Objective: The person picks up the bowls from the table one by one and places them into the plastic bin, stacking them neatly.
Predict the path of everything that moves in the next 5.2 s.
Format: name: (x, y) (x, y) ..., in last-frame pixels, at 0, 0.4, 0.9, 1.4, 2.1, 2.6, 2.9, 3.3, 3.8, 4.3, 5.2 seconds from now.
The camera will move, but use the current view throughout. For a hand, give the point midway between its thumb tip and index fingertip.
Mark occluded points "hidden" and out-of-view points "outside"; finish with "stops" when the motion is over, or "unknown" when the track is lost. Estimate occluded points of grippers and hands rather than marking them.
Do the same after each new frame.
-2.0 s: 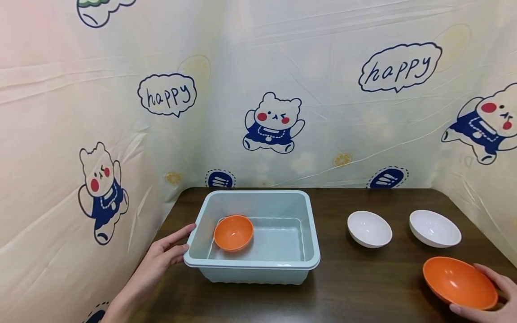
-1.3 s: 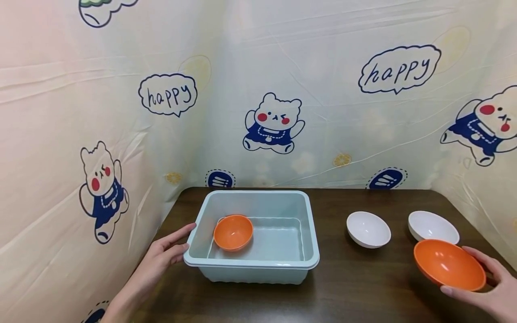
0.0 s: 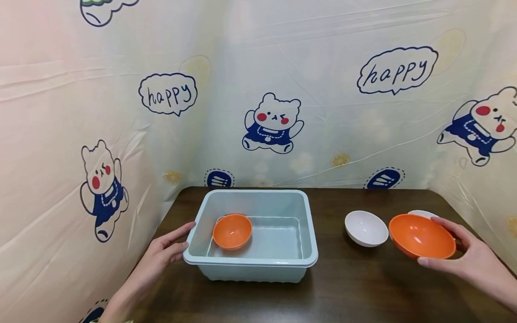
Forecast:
orange plastic bowl: (422, 237) (406, 225) (391, 217) (377, 208) (353, 202) (333, 197) (322, 194) (302, 192) (283, 192) (265, 196) (239, 203)
right hand: (421, 234) (403, 225) (389, 216) (376, 207) (351, 200) (331, 196) (319, 193) (298, 192) (279, 191) (259, 195) (233, 202)

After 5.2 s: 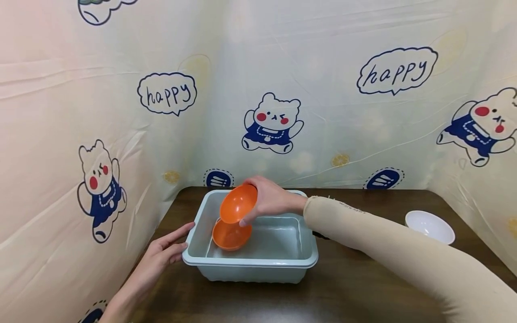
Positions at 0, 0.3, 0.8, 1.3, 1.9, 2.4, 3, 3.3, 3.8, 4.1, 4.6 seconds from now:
orange plastic bowl: (238, 204) (233, 207) (227, 210) (225, 213) (225, 219) (227, 223) (226, 226) (226, 226) (227, 228) stops
right hand: (233, 203) (228, 205) (222, 208) (221, 210) (220, 217) (222, 221) (222, 224) (222, 225) (223, 226) stops

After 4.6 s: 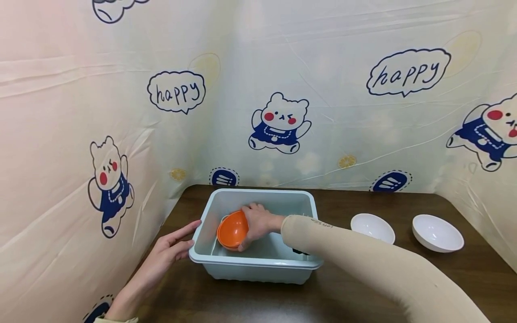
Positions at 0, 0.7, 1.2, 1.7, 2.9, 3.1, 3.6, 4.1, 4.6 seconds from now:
right hand: (231, 229) (231, 229) (233, 230) (230, 232) (234, 233) (235, 232) (235, 232) (237, 228) (233, 215)

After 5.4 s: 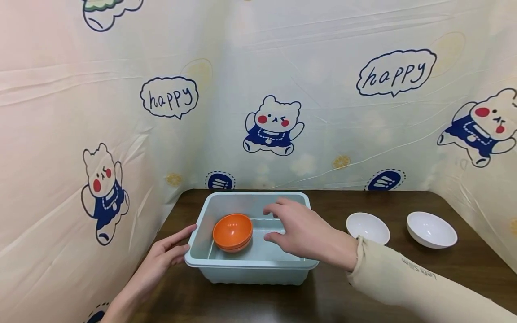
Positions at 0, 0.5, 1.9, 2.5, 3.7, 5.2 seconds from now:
right hand: (256, 228) (287, 237) (357, 227) (366, 231) (364, 229) (362, 219)

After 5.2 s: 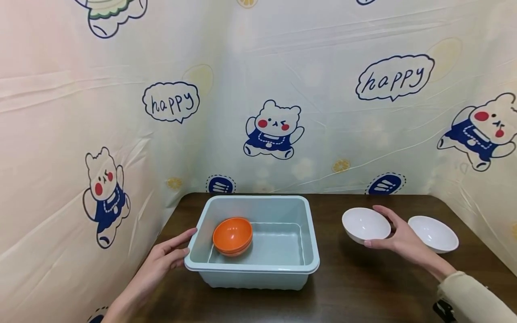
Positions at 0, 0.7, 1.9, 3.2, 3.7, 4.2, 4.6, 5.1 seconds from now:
white bowl: (366, 225) (357, 214) (319, 198) (259, 189) (238, 194) (229, 208) (226, 210) (224, 216)
right hand: (362, 222) (354, 211) (316, 195) (254, 185) (233, 191) (222, 203) (220, 206) (218, 212)

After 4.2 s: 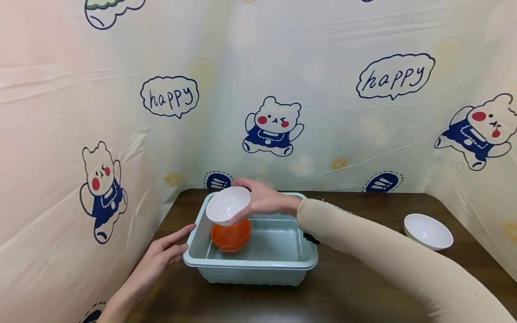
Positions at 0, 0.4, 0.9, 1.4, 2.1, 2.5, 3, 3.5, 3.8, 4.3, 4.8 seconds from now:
white bowl: (229, 205) (226, 207) (224, 213) (223, 218) (224, 225) (225, 225) stops
right hand: (222, 200) (219, 203) (217, 209) (218, 215) (218, 221) (220, 223) (221, 223) (221, 225) stops

